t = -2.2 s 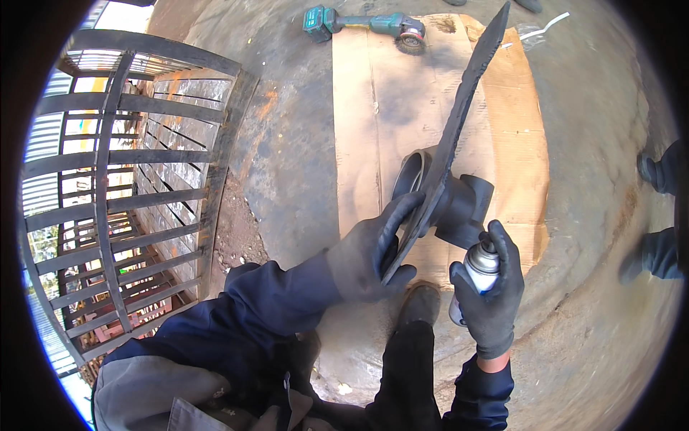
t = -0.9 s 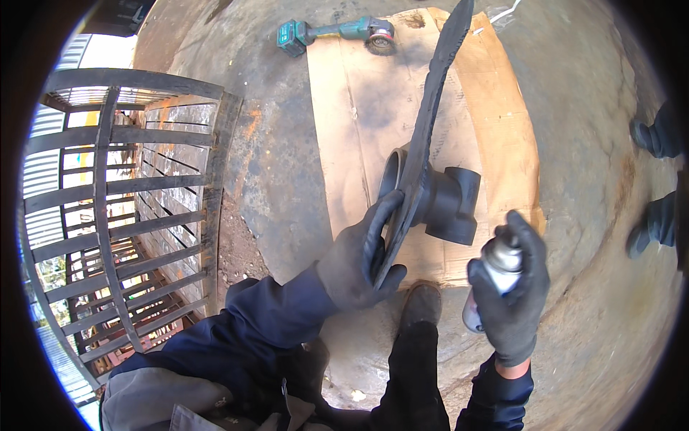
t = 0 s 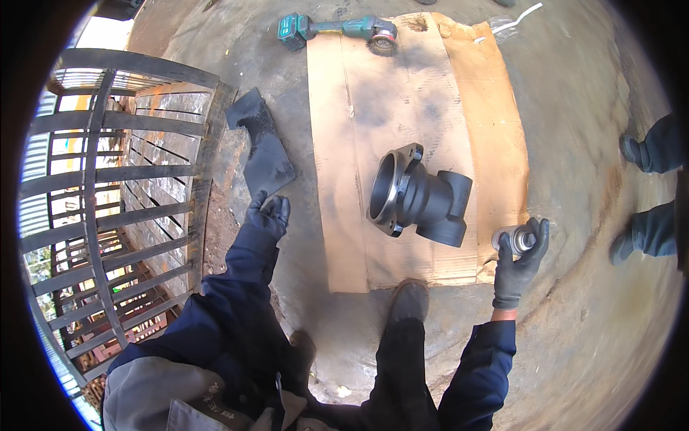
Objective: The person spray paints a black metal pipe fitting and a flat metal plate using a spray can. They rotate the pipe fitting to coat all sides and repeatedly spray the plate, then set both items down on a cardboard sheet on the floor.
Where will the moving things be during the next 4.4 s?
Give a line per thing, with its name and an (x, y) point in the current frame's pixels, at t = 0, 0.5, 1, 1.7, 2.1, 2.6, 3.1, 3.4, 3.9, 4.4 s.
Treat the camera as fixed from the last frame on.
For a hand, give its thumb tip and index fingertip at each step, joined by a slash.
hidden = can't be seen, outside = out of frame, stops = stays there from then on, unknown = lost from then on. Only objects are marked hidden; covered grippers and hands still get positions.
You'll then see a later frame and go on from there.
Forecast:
black metal pipe fitting: (422, 198) (419, 197) (416, 210) (401, 198) stops
flat black notched plate: (264, 142) (268, 145) (268, 145) (268, 145) (268, 145) (268, 145) (265, 150) (247, 153) (278, 147) (338, 158)
left hand: (261, 193)/(267, 192) (384, 138)/(414, 169) (360, 164)/(408, 184) (330, 206)/(333, 205) (284, 198)/(265, 209) (280, 199)/(272, 205) (262, 199)/(264, 198) (254, 194)/(255, 191) (294, 239)/(290, 230) (341, 256)/(341, 248)
right hand: (508, 240)/(545, 224) (475, 202)/(494, 184) (493, 199)/(488, 182) (463, 239)/(488, 220) (490, 284)/(492, 279) (281, 223)/(289, 195) (292, 182)/(303, 169) (274, 188)/(283, 175) (417, 290)/(421, 270) (513, 260)/(548, 257)

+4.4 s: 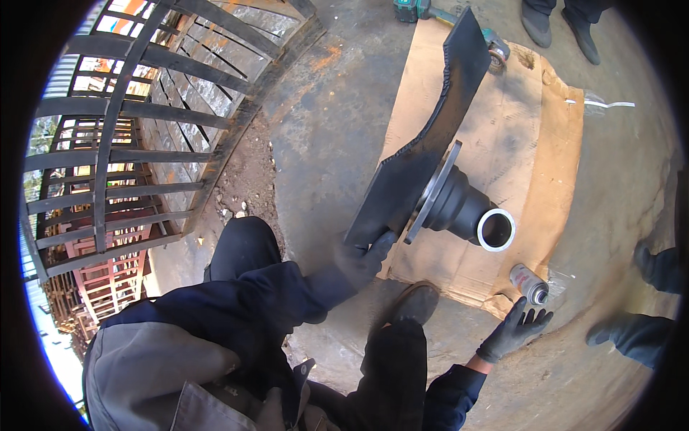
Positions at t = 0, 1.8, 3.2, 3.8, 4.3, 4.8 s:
flat black notched plate: (431, 145) (442, 150) (447, 145) (325, 104) (334, 116) (334, 116)
spray paint can: (529, 283) (453, 291) (517, 196) (533, 296) (528, 290) (528, 290)
left hand: (387, 238)/(389, 230) (401, 241)/(404, 224) (402, 244)/(404, 224) (319, 159)/(319, 153) (402, 235)/(407, 216) (486, 271)/(477, 246)
right hand: (524, 302)/(549, 312) (436, 288)/(463, 252) (502, 183)/(539, 154) (546, 284)/(573, 296) (526, 301)/(551, 310) (495, 265)/(494, 253)

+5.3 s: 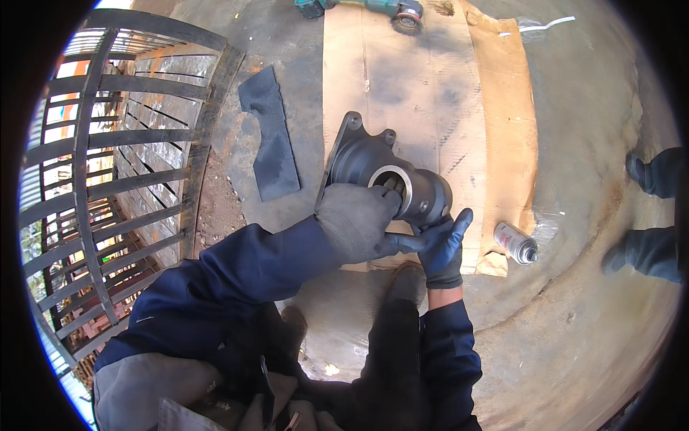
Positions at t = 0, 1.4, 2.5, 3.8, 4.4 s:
black metal pipe fitting: (388, 178) (380, 198) (368, 235) (365, 241) (365, 250)
left hand: (411, 243)/(387, 204) (337, 181)/(355, 200) (329, 279)/(337, 259) (322, 283)/(328, 276) (318, 270)/(330, 281)
right hand: (474, 214)/(434, 195) (406, 240)/(409, 216) (372, 323)/(370, 295) (361, 339)/(362, 311) (377, 328)/(375, 310)

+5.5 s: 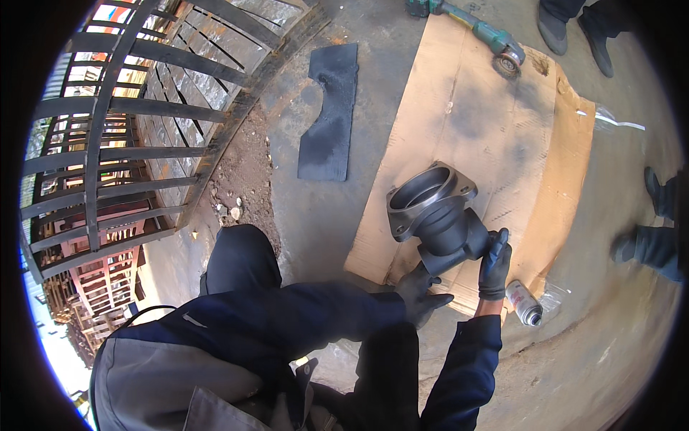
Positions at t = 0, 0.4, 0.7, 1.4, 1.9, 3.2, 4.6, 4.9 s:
flat black notched plate: (334, 112) (334, 112) (334, 112) (332, 113) (317, 120) (471, 199) (486, 212) (490, 217)
spray paint can: (524, 303) (524, 303) (524, 303) (524, 303) (524, 303) (530, 303) (436, 327) (433, 314)
left hand: (447, 300)/(439, 268) (400, 285)/(398, 260) (329, 194)/(315, 191) (310, 170)/(292, 164) (303, 178)/(305, 172) (366, 252)/(368, 236) (378, 259)/(390, 245) (382, 260)/(397, 251)
right hand: (501, 231)/(481, 239) (496, 265)/(500, 252) (483, 320)/(491, 314) (326, 184)/(348, 167) (323, 187)/(326, 179) (533, 289)/(558, 300) (418, 318)/(459, 302) (422, 307)/(454, 286)

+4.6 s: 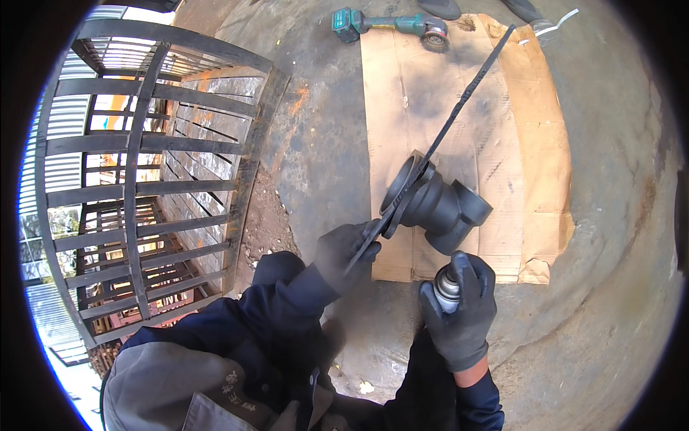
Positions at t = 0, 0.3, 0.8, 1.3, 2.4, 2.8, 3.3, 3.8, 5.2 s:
flat black notched plate: (428, 154) (430, 154) (427, 158) (423, 157) (425, 153) (426, 155) (425, 154) (347, 116) (332, 148)
spray paint can: (448, 289) (440, 277) (445, 285) (457, 280) (452, 190) (452, 192) (495, 204) (552, 201) (554, 201)
left hand: (376, 245)/(382, 229) (377, 243)/(388, 231) (373, 245)/(380, 226) (376, 247)/(375, 232) (373, 248)/(376, 236) (374, 249)/(380, 236) (376, 247)/(378, 232) (333, 213)/(329, 198) (386, 244)/(375, 232)
right hand: (429, 287)/(455, 252) (429, 275)/(442, 238) (435, 279)/(453, 246) (444, 273)/(468, 239) (440, 217)/(441, 165) (443, 217)/(442, 183) (483, 196)/(497, 153) (549, 199)/(577, 183) (447, 179)/(440, 173)

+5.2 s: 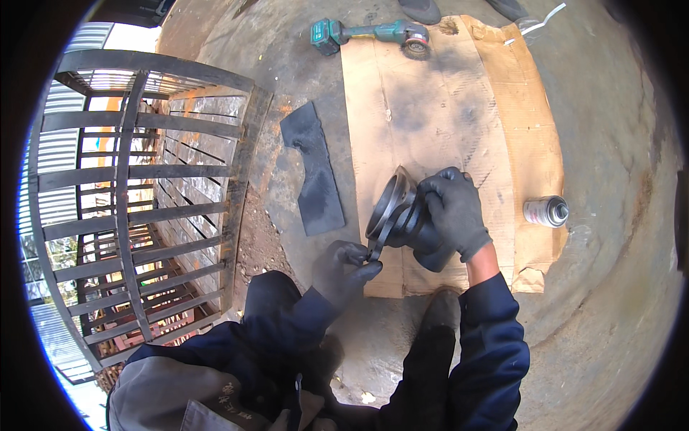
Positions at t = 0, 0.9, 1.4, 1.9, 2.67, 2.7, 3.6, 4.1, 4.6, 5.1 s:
left hand: (373, 265)/(362, 254) (372, 248)/(362, 243) (374, 250)/(364, 243) (376, 248)/(365, 242) (377, 253)/(365, 247) (377, 252)/(365, 246) (377, 249)/(367, 241) (356, 251)/(347, 240) (348, 253)/(346, 246) (349, 252)/(348, 246)
right hand: (432, 196)/(425, 190) (466, 190)/(455, 188) (434, 186)/(425, 181) (453, 194)/(443, 189) (443, 183)/(434, 181) (451, 187)/(442, 185) (474, 211)/(469, 197) (455, 236)/(453, 222) (431, 203)/(425, 188) (455, 244)/(456, 251)

